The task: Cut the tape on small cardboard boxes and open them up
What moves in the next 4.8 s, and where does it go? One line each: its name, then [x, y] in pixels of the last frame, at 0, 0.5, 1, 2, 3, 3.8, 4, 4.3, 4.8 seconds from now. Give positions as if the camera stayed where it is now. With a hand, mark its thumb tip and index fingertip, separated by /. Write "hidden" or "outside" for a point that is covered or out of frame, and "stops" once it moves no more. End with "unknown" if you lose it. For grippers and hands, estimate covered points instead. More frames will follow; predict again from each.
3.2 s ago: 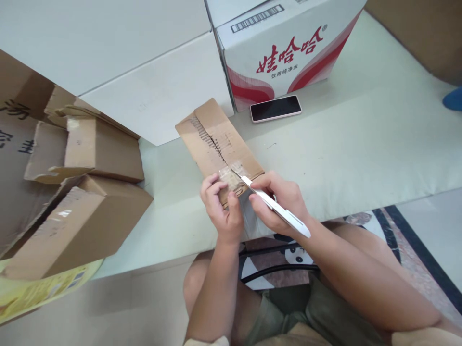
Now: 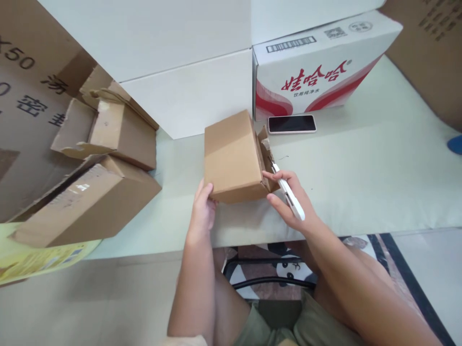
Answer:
small taped cardboard box: [237, 159] [240, 148] [290, 191] [283, 192] [286, 190] stops
white utility knife: [287, 191] [342, 181] [372, 199] [293, 197] [316, 194] [319, 205] stops
left hand: [210, 182]/[213, 176] [238, 216]/[212, 180] [274, 227]/[251, 177] [274, 220]/[263, 187] [267, 214]/[264, 191] [262, 211]/[252, 181] [265, 220]/[254, 183] [265, 219]/[254, 185] [264, 219]/[255, 188]
right hand: [265, 196]/[271, 179] [325, 173]/[329, 164] [343, 195]/[341, 189] [271, 193]/[274, 198] [296, 190]/[293, 201] [295, 197]/[292, 206] [280, 203]/[279, 207] [271, 207]/[271, 211] [276, 199]/[276, 210]

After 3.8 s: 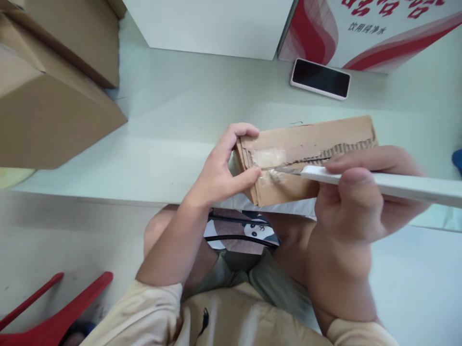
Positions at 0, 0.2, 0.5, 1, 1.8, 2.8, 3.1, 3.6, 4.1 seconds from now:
white utility knife: [379, 184] [370, 185] [371, 186] [371, 181] [367, 169] [379, 170] [376, 170] [375, 175] [375, 174]
left hand: [265, 177]/[260, 135] [266, 189]/[262, 139] [264, 188]/[261, 142] [264, 187]/[261, 146] [264, 186]/[261, 149] [264, 185]/[259, 147] [263, 184]/[259, 147] [262, 179]/[258, 146] [261, 178]/[257, 147]
right hand: [335, 165]/[323, 178] [304, 170]/[296, 176] [288, 173]/[286, 178] [300, 164]/[291, 179] [318, 154]/[306, 177] [317, 155]/[306, 175] [323, 155]/[307, 175] [314, 163]/[306, 175] [313, 163]/[306, 175]

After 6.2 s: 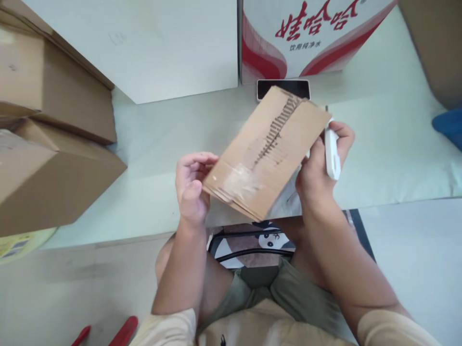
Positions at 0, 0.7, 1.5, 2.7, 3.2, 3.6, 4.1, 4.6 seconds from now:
small taped cardboard box: [267, 152] [239, 164] [241, 161] stops
white utility knife: [349, 160] [307, 173] [354, 189] [363, 189] [361, 191] [362, 188] [372, 185] [364, 183]
left hand: [204, 183]/[209, 162] [219, 181]/[228, 174] [222, 177]/[229, 168] stops

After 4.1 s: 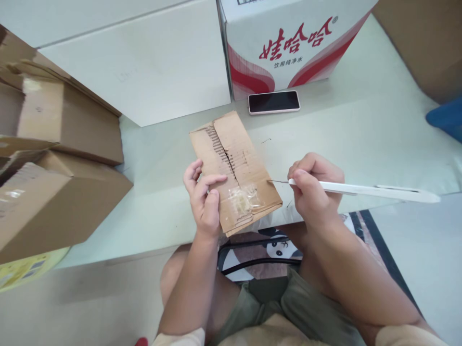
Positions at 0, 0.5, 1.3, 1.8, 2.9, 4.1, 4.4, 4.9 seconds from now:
white utility knife: [357, 189] [349, 187] [351, 187] [350, 186] [343, 187] [331, 188] stops
right hand: [289, 173]/[297, 188] [287, 167]/[292, 181] [289, 167]/[294, 178] [288, 168]/[293, 179] [283, 169]/[288, 181] [279, 171]/[282, 182] stops

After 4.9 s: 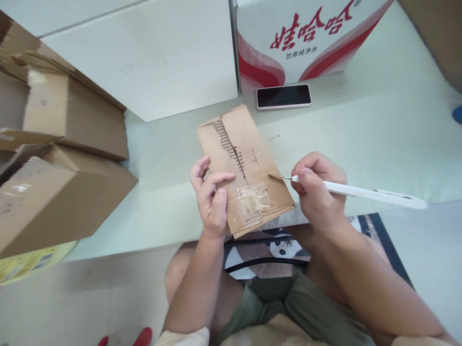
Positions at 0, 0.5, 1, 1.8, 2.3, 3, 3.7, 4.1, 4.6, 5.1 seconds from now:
white utility knife: [354, 191] [354, 191] [354, 192] [346, 194] [343, 194] [340, 193] [355, 207] [327, 210] [320, 204] [321, 203]
right hand: [293, 169]/[296, 182] [294, 169]/[295, 181] [294, 169]/[294, 182] [287, 170]/[292, 182] [286, 171]/[290, 183] [284, 171]/[287, 184] [293, 180]/[294, 191] [277, 191]/[289, 185] [273, 183]/[278, 185] [272, 186]/[278, 187]

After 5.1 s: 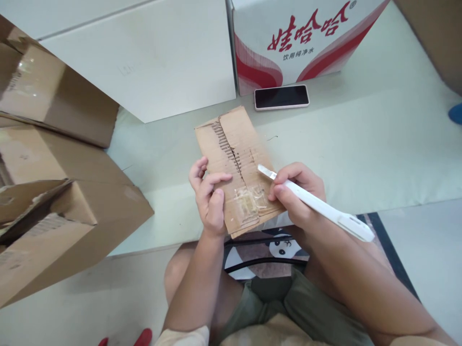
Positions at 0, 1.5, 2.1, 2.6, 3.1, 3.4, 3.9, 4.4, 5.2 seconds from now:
small taped cardboard box: [240, 172] [239, 172] [239, 172] [239, 172] [237, 171] [237, 172] [239, 172] [238, 172] [229, 169]
white utility knife: [316, 204] [316, 204] [316, 204] [316, 203] [313, 205] [312, 203] [315, 204] [315, 204] [320, 189]
left hand: [221, 191]/[229, 181] [220, 191]/[229, 181] [215, 188]/[228, 181] [216, 188]/[228, 182] [217, 189]/[228, 182] [217, 189]/[228, 183] [216, 188]/[226, 182] [216, 188]/[226, 182] [205, 187]/[207, 180]
right hand: [269, 187]/[274, 187] [272, 185]/[275, 187] [271, 186]/[277, 188] [271, 186]/[277, 187] [274, 187]/[276, 189] [274, 187]/[275, 188] [272, 186]/[277, 188] [271, 187]/[276, 187] [291, 163]/[294, 163]

